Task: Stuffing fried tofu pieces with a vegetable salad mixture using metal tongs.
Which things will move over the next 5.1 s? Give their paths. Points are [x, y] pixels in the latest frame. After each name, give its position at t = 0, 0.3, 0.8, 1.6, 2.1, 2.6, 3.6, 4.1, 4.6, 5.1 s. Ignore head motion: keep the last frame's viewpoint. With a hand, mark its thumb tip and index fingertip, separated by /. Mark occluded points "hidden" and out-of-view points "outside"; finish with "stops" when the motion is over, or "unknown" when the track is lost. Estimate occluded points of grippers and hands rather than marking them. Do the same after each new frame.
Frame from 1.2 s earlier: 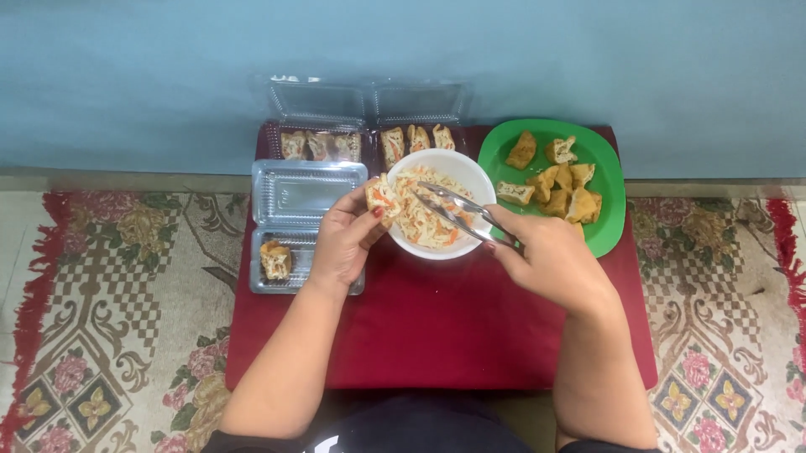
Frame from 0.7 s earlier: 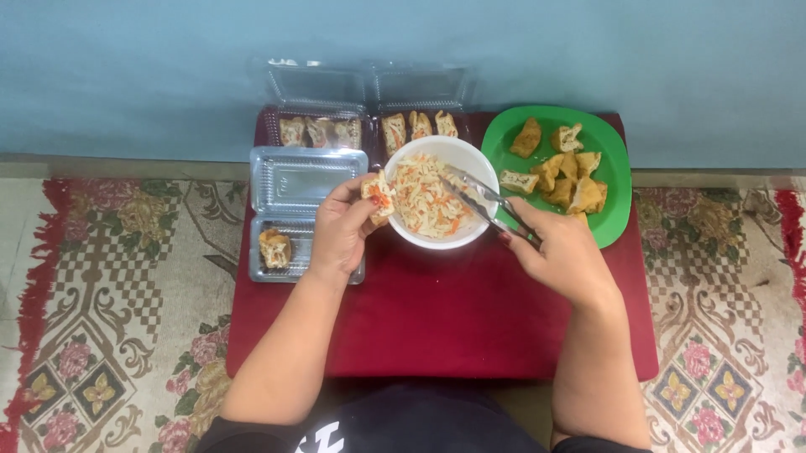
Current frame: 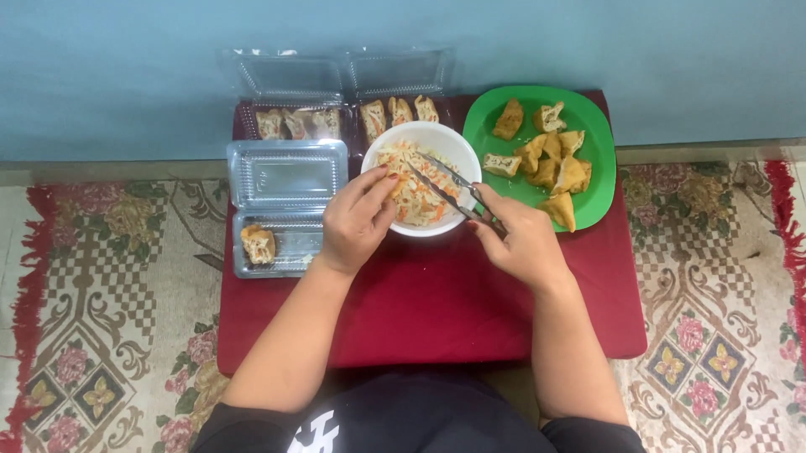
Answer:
metal tongs: [458, 193] [448, 212] [452, 209] [440, 191] [450, 183] [428, 189] [439, 196] [435, 190] [435, 192] [434, 184]
stuffed fried tofu piece: [392, 184] [373, 176] [368, 173] [355, 165] [358, 165] [360, 166] [357, 165] [360, 166] [365, 171] [370, 174]
left hand: [387, 187]/[396, 175] [372, 184]/[370, 163] [370, 184]/[360, 156] [352, 169]/[344, 145] [345, 168]/[343, 147] [338, 168]/[343, 150] [339, 167]/[340, 149] [341, 168]/[344, 150] [350, 170]/[354, 151] [355, 173]/[357, 153]
right hand: [473, 225]/[476, 188] [471, 245]/[465, 205] [476, 240]/[467, 204] [467, 219]/[461, 190] [480, 212]/[472, 188] [466, 223]/[449, 184] [464, 217]/[453, 184] [465, 210]/[453, 183] [480, 221]/[460, 185] [473, 218]/[456, 176]

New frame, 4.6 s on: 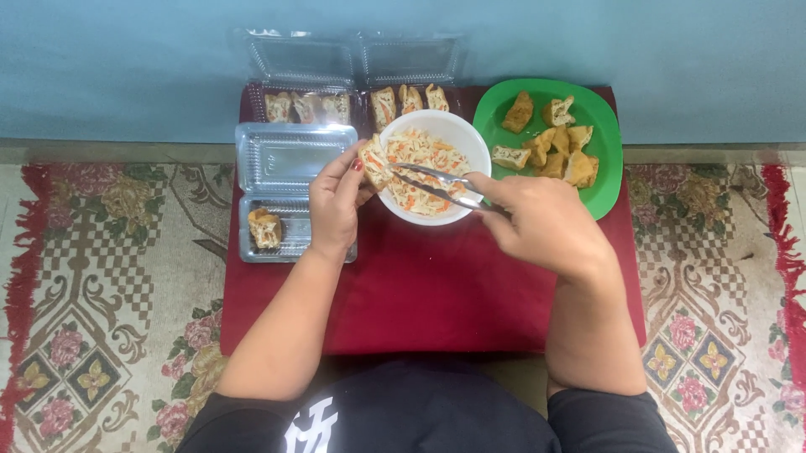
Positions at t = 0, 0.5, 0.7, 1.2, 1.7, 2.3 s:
metal tongs: [446, 186] [445, 178] [461, 177] [457, 194] [446, 184] [441, 180]
right hand: [490, 216]/[471, 180] [483, 213]/[467, 171] [496, 212]/[487, 176] [484, 216]/[473, 185] [476, 204]/[462, 177] [479, 213]/[466, 176]

